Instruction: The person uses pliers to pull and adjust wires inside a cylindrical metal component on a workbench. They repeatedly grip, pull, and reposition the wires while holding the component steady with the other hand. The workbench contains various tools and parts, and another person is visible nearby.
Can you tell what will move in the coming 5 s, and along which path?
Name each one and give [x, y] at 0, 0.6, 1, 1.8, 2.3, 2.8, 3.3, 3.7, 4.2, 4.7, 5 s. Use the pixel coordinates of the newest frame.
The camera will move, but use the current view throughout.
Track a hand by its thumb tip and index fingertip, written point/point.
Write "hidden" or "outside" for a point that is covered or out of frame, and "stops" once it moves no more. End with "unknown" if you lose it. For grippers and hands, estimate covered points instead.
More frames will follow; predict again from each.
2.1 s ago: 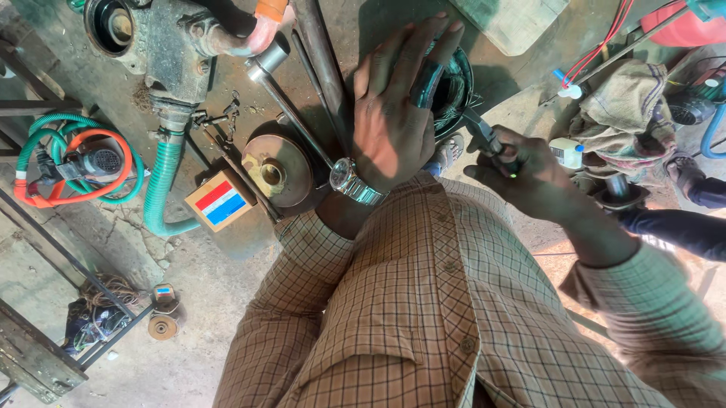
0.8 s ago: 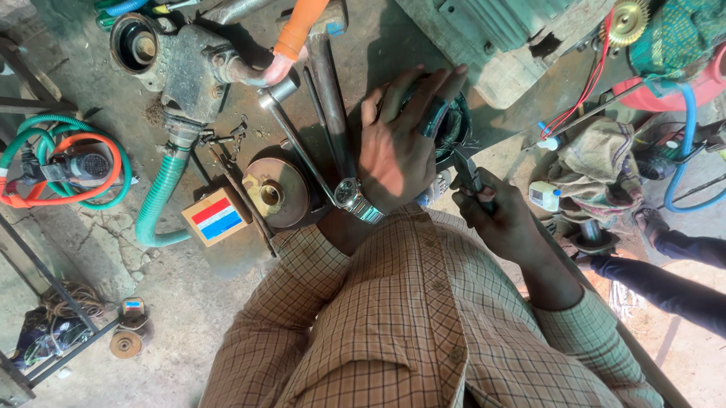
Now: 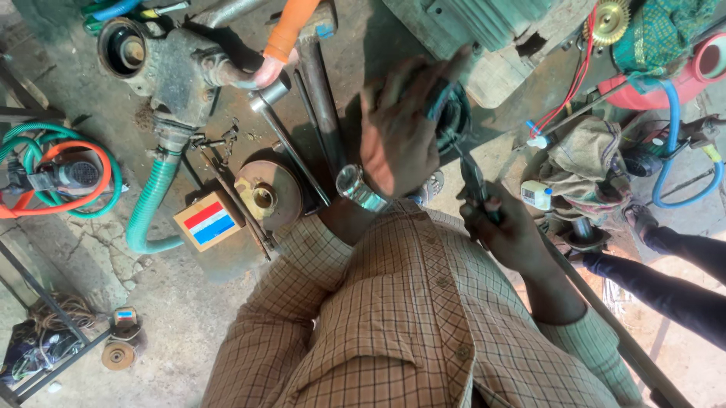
pliers with red-trimmed handles: [476, 188] [479, 183] [479, 185] [527, 161] [514, 125] [517, 133] [514, 153] [515, 154] [500, 157] [492, 166] [571, 135]
cylindrical motor stator with wire windings: [445, 117] [451, 107] [454, 105] [447, 98] [451, 96] [459, 100] [473, 109] [473, 112] [462, 104] [448, 95] [446, 93]
left hand: [433, 122]/[462, 60] [434, 118]/[474, 45] [429, 109]/[474, 37] [448, 112]/[458, 22] [457, 110]/[480, 26] [452, 90]/[477, 39] [458, 106]/[496, 44] [462, 103]/[496, 41] [448, 98]/[480, 38] [428, 98]/[463, 26] [426, 95]/[460, 25]
right hand: [460, 200]/[458, 192] [462, 200]/[461, 193] [456, 194]/[455, 192] [512, 180]/[511, 152] [550, 142]/[525, 105] [552, 145]/[547, 105] [536, 176]/[552, 124] [550, 184]/[547, 141] [472, 181]/[481, 157] [466, 181]/[468, 168] [547, 141]/[545, 115]

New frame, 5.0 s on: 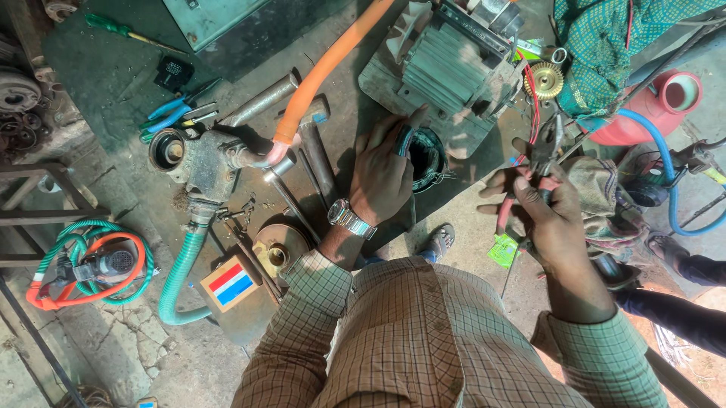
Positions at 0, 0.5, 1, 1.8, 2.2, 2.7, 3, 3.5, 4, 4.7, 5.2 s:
pliers with red-trimmed handles: [533, 176] [493, 238] [486, 217] [471, 202] [466, 172] [475, 173] [470, 174] [468, 184] [458, 196] [460, 179] [469, 149]
cylindrical motor stator with wire windings: [420, 155] [414, 157] [389, 161] [391, 155] [395, 157] [398, 157] [399, 155] [399, 157] [395, 157] [393, 153] [396, 151]
left hand: [405, 159]/[419, 106] [434, 142]/[435, 86] [379, 132]/[352, 102] [410, 151]/[382, 102] [412, 154]/[378, 96] [416, 151]/[384, 96] [415, 151]/[386, 98] [416, 152]/[386, 100] [418, 160]/[385, 109] [407, 150]/[387, 110] [413, 145]/[383, 97]
right hand: [515, 183]/[509, 163] [481, 241]/[471, 219] [480, 237]/[468, 215] [483, 217]/[469, 197] [507, 190]/[471, 165] [509, 185]/[476, 161] [509, 188]/[474, 165] [484, 204]/[467, 166] [447, 210]/[442, 205] [483, 198]/[466, 166] [501, 153]/[487, 152]

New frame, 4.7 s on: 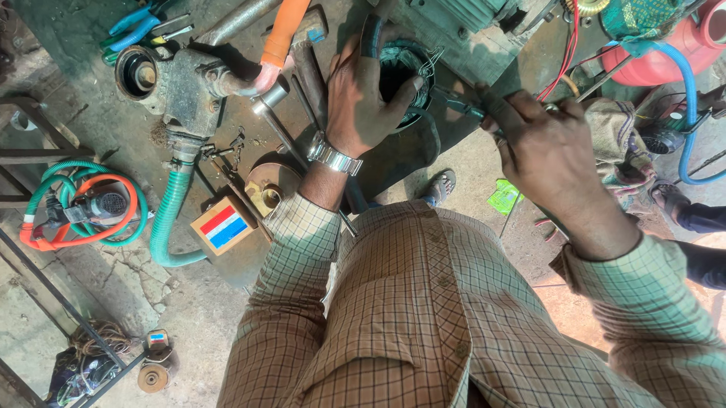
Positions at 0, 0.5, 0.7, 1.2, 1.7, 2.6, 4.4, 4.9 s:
pliers with red-trimmed handles: [476, 112] [490, 76] [490, 74] [486, 69] [498, 102] [605, 114] [523, 155] [528, 175]
cylindrical motor stator with wire windings: [400, 79] [403, 76] [405, 76] [408, 75] [412, 77] [410, 83] hidden [399, 104]
left hand: [417, 76]/[396, 21] [424, 69]/[392, 2] [424, 71]/[406, 16] [433, 66]/outside [424, 72]/[424, 13] [420, 81]/[424, 37] unknown
right hand: [500, 135]/[484, 96] [529, 81]/[512, 80] [531, 75]/[513, 72] [533, 56]/[489, 37] [509, 126]/[492, 95] [584, 123]/[576, 114] [506, 175]/[503, 157] [511, 197]/[510, 177]

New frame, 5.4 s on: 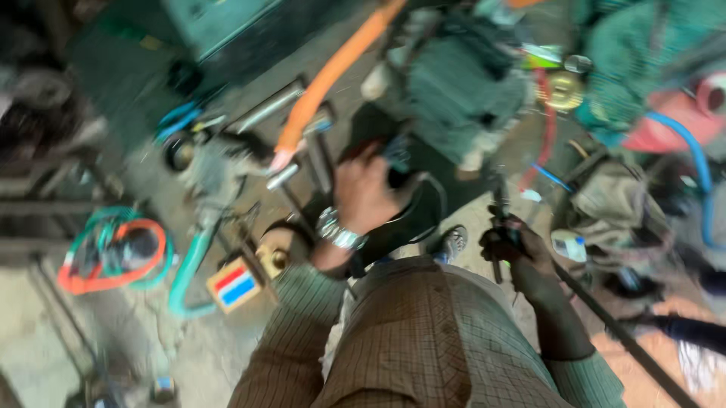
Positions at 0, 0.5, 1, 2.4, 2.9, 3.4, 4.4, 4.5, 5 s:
pliers with red-trimmed handles: [503, 222] [483, 198] [483, 209] [531, 231] [573, 224] [568, 226] [481, 237] [474, 237] [458, 206]
cylindrical motor stator with wire windings: [392, 168] [379, 182] [379, 182] [379, 182] [379, 182] [379, 182] [389, 183] [390, 183] [384, 191]
hammer with metal handle: [321, 161] [321, 161] [322, 177] hidden hidden hidden hidden hidden hidden
left hand: [420, 174]/[390, 160] [352, 226]/[331, 215] [363, 226]/[337, 225] unknown
right hand: [495, 239]/[488, 218] [481, 217]/[474, 203] [482, 225]/[474, 211] [517, 255]/[511, 239] [570, 236]/[553, 237] [566, 220]/[531, 211] [478, 264]/[467, 246] [470, 257]/[461, 244] [488, 228]/[471, 215]

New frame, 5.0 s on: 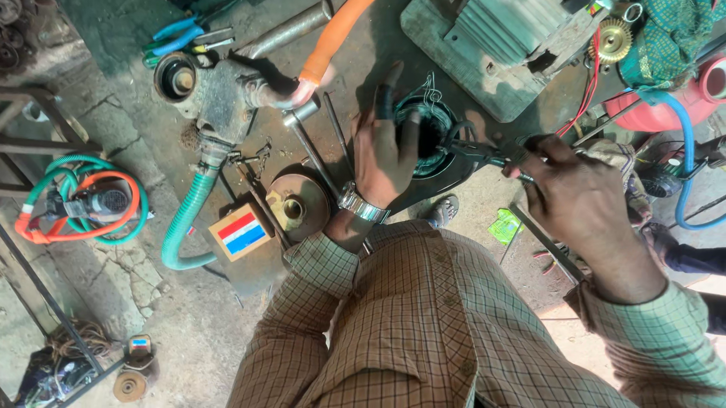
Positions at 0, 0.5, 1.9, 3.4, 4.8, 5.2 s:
pliers with red-trimmed handles: [499, 159] [506, 150] [498, 174] [493, 139] [504, 144] [493, 197]
left hand: [414, 120]/[398, 86] [436, 145]/[407, 67] [417, 129]/[409, 79] [411, 118]/[390, 78] [416, 115]/[401, 91] [412, 116]/[395, 78]
right hand: [528, 183]/[514, 168] [545, 168]/[520, 150] [509, 197]/[492, 158] [534, 138]/[499, 124] [547, 147]/[524, 125] [483, 217]/[489, 204]

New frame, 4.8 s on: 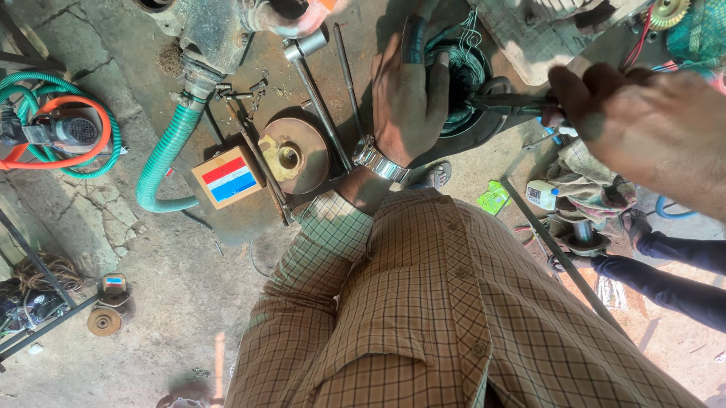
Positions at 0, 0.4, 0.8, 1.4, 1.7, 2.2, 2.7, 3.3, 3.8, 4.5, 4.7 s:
pliers with red-trimmed handles: [533, 107] [508, 165] [516, 139] [532, 95] [569, 85] [540, 87] [535, 107] [521, 155] [514, 148] [512, 140] [507, 146]
cylindrical motor stator with wire windings: [457, 91] [459, 86] [454, 85] [453, 68] [457, 79] [461, 78] [459, 84] [458, 84] [454, 83] stops
left hand: [442, 58]/[430, 25] [439, 59]/[428, 5] [432, 57]/[422, 1] [445, 50]/outside [446, 51]/outside [445, 52]/outside [444, 55]/outside [437, 54]/outside [436, 55]/[421, 4] [462, 101]/[441, 4] [464, 101]/[441, 3]
right hand: [582, 115]/[560, 86] [494, 186]/[502, 172] [529, 160]/[516, 121] [580, 107]/[554, 49] [624, 94]/[612, 49] [598, 81]/[579, 36] [611, 116]/[594, 82] [513, 186]/[516, 164] [503, 166]/[504, 156] [522, 154]/[540, 105] [514, 160]/[541, 117]

